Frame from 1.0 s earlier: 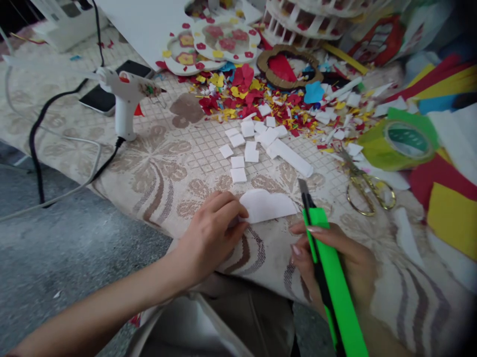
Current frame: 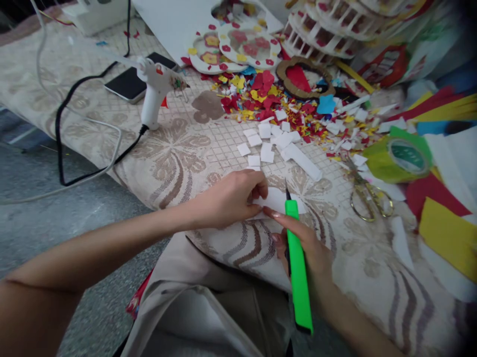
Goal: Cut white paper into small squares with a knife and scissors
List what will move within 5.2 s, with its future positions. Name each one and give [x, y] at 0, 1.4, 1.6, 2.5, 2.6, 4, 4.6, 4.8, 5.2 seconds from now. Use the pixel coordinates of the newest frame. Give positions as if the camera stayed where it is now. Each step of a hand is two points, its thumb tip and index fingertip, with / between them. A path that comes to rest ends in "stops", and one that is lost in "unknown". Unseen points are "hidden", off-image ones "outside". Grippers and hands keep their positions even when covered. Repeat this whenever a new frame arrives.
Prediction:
green utility knife: [297, 263] [274, 305] [273, 303] [268, 296] [268, 296] [318, 344] [384, 251] [380, 217] [405, 210]
scalloped white paper piece: [276, 202] [276, 208] [276, 208] [276, 208] [276, 208] [276, 208] [283, 211] [281, 206] [311, 194]
left hand: [257, 207]/[264, 200] [258, 209]/[263, 201] [257, 210]/[262, 200] [257, 211]/[262, 197] [258, 211]/[262, 198] [257, 215]/[262, 199] [265, 204]/[264, 201] [256, 222]/[262, 210] [272, 198]/[286, 187]
right hand: [278, 238]/[272, 217] [259, 262]/[252, 248] [256, 260]/[252, 247] [253, 258]/[252, 243] [254, 257]/[252, 242] [283, 298]/[276, 277] [343, 217]/[353, 194] [345, 194]/[351, 171] [376, 182]/[376, 165]

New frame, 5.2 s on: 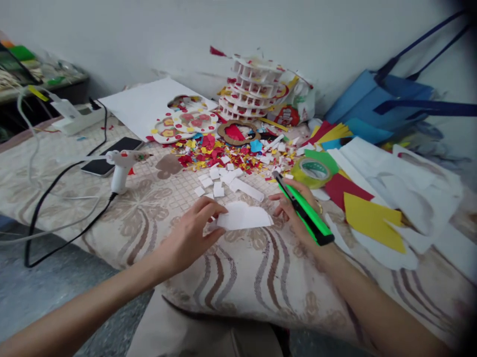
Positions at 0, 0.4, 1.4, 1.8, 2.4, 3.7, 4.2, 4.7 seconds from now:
green utility knife: [304, 211] [308, 207] [290, 225] [287, 230] hidden [295, 229] stops
scalloped white paper piece: [244, 216] [273, 217] [268, 238] stops
small white paper square: hidden hidden [246, 214] [253, 222] [256, 222] [259, 215] stops
left hand: [220, 227]/[227, 216] [251, 212]/[263, 205] [246, 219]/[245, 213] [252, 223]/[257, 220] [255, 225]/[252, 219] [253, 228]/[262, 229] [251, 229]/[263, 227] [252, 229]/[260, 231]
right hand: [281, 196]/[282, 184] [280, 201]/[285, 188] [270, 215]/[266, 203] [271, 217]/[263, 205] unknown

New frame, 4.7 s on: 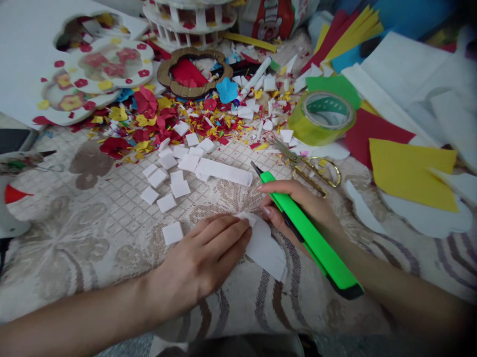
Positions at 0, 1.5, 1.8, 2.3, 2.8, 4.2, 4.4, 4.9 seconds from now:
green utility knife: [309, 232] hidden [322, 286] [333, 286] [337, 239] [333, 229] [330, 228] [328, 229]
scalloped white paper piece: [263, 246] [243, 258] [242, 262] [240, 271] stops
small white paper square: [247, 220] [238, 239] [238, 241] [237, 254] stops
left hand: [236, 254]/[251, 243] [242, 296]/[245, 260] [235, 299]/[245, 264] [228, 315]/[239, 278] [227, 315]/[238, 279] [228, 321]/[238, 281] stops

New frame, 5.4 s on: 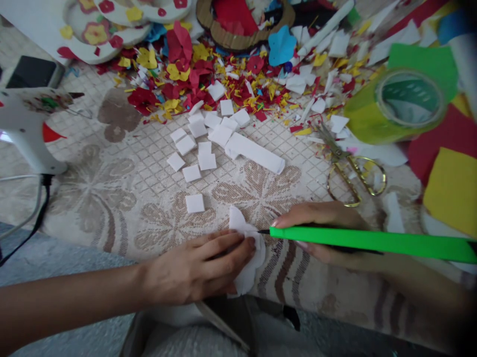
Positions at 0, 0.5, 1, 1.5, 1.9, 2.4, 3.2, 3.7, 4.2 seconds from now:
green utility knife: [369, 241] [368, 237] [364, 245] [369, 260] [393, 249] [379, 264] [391, 327] [378, 326] [374, 315]
scalloped white paper piece: [248, 250] [248, 250] [248, 250] [248, 250] [248, 250] [248, 250] [243, 259] stops
small white paper square: [252, 237] [252, 238] [252, 238] [252, 238] [252, 238] [252, 237] [253, 256] stops
left hand: [236, 286]/[247, 258] [235, 284]/[245, 260] [235, 284]/[244, 262] [236, 286]/[247, 259] [236, 286]/[247, 259] [235, 285]/[249, 257] [231, 255]/[257, 255] [233, 256]/[256, 256] [241, 270]/[256, 259]
right hand: [298, 240]/[276, 230] [295, 239]/[274, 230] [297, 238]/[277, 231] [300, 241]/[283, 236] [331, 243]/[314, 226] [302, 245]/[285, 234] [310, 286]/[288, 274] [305, 289]/[280, 275] [300, 279]/[278, 271]

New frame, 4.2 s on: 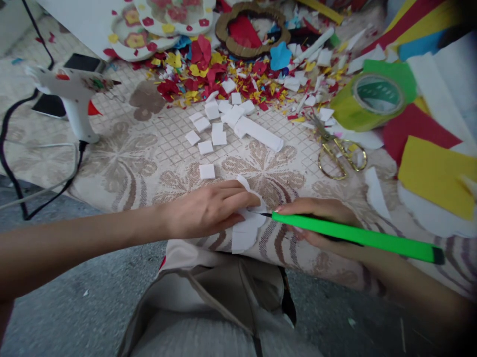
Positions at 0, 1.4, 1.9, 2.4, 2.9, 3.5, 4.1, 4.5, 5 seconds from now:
green utility knife: [353, 235] [392, 228] [372, 247] [372, 246] [372, 245] [373, 245] [385, 230] [385, 226] [386, 226]
small white paper square: [254, 204] [254, 203] [255, 204] [256, 206] [256, 207] [255, 216] [257, 222] [257, 221] [257, 218]
left hand: [246, 216]/[259, 208] [247, 222]/[260, 211] [246, 223]/[259, 210] [249, 210]/[267, 204] [254, 211]/[268, 204] [249, 223]/[262, 212] [250, 227]/[266, 220] [254, 226]/[268, 217] [262, 224]/[263, 209]
right hand: [296, 226]/[278, 217] [330, 228]/[316, 210] [312, 239]/[291, 227] [311, 237]/[292, 229] [311, 238]/[292, 229] [308, 238]/[291, 229] [318, 225]/[306, 209] [320, 224]/[308, 207] [324, 224]/[311, 207]

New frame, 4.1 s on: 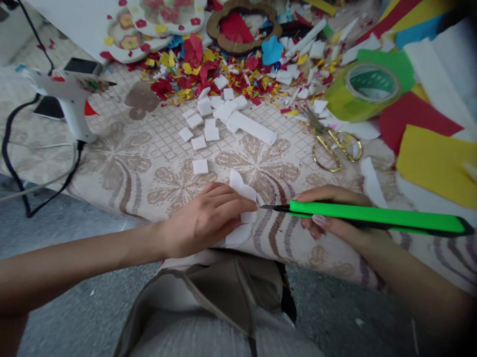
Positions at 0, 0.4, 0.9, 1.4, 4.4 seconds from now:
green utility knife: [374, 216] [375, 213] [375, 213] [373, 213] [365, 263]
left hand: [241, 220]/[257, 211] [245, 219]/[259, 209] [254, 217]/[255, 201] [249, 215]/[256, 203] [234, 221]/[253, 224]
right hand: [309, 215]/[297, 200] [312, 214]/[299, 198] [315, 214]/[302, 197] [315, 215]/[301, 197] [300, 241]/[287, 233]

